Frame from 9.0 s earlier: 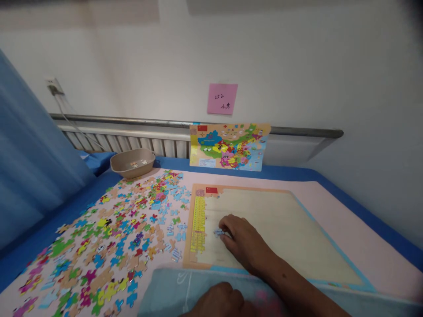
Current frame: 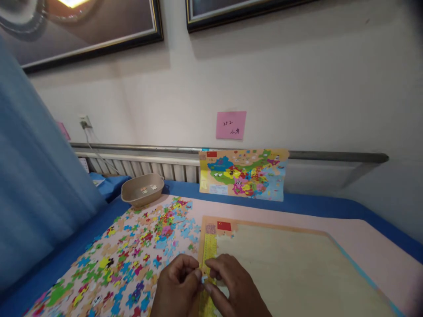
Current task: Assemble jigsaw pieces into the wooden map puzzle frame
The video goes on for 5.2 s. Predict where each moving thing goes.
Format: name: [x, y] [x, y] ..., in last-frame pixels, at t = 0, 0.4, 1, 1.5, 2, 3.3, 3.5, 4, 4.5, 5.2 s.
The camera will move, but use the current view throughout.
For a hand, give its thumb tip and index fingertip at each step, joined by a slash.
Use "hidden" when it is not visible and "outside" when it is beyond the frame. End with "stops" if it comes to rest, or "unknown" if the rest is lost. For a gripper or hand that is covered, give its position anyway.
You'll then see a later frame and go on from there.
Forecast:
light blue jigsaw piece: [204, 279] [203, 280] [205, 280] [203, 279] [202, 280] [200, 278] [201, 278] [205, 278] [206, 270] [208, 275]
right hand: [211, 281]/[204, 270] [208, 277]/[204, 269] [209, 278]/[203, 267] [209, 277]/[203, 271] [210, 277]/[205, 276] [206, 277]/[211, 286] [208, 277]/[212, 286] [213, 273]/[203, 267] [213, 271]/[205, 270] [215, 273]/[210, 275]

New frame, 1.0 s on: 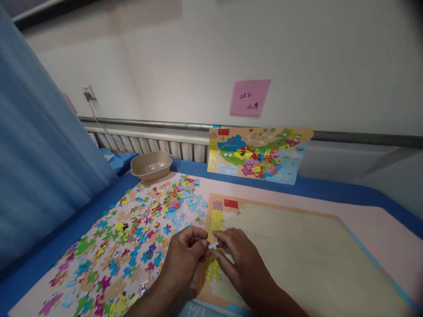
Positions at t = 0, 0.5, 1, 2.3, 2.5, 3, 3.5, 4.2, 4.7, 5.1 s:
right hand: [216, 246]/[211, 236] [216, 245]/[211, 239] [218, 244]/[213, 243] [214, 245]/[219, 252] [216, 245]/[220, 252] [221, 241]/[212, 236] [221, 240]/[214, 239] [223, 242]/[218, 243] stops

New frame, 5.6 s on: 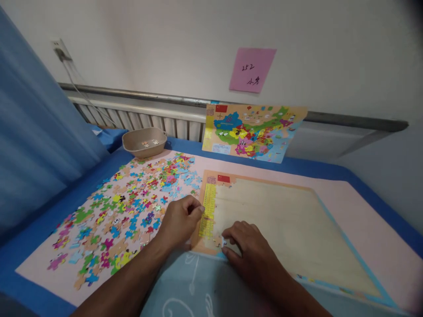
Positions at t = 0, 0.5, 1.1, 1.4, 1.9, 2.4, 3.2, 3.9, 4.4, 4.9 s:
left hand: [201, 207]/[200, 214] [196, 215]/[194, 224] [199, 222]/[197, 230] [199, 221]/[196, 230] [197, 228]/[197, 234] [198, 228]/[197, 234] [199, 221]/[196, 229] [200, 228]/[200, 234] stops
right hand: [228, 247]/[223, 242] [227, 240]/[221, 238] [225, 240]/[220, 235] stops

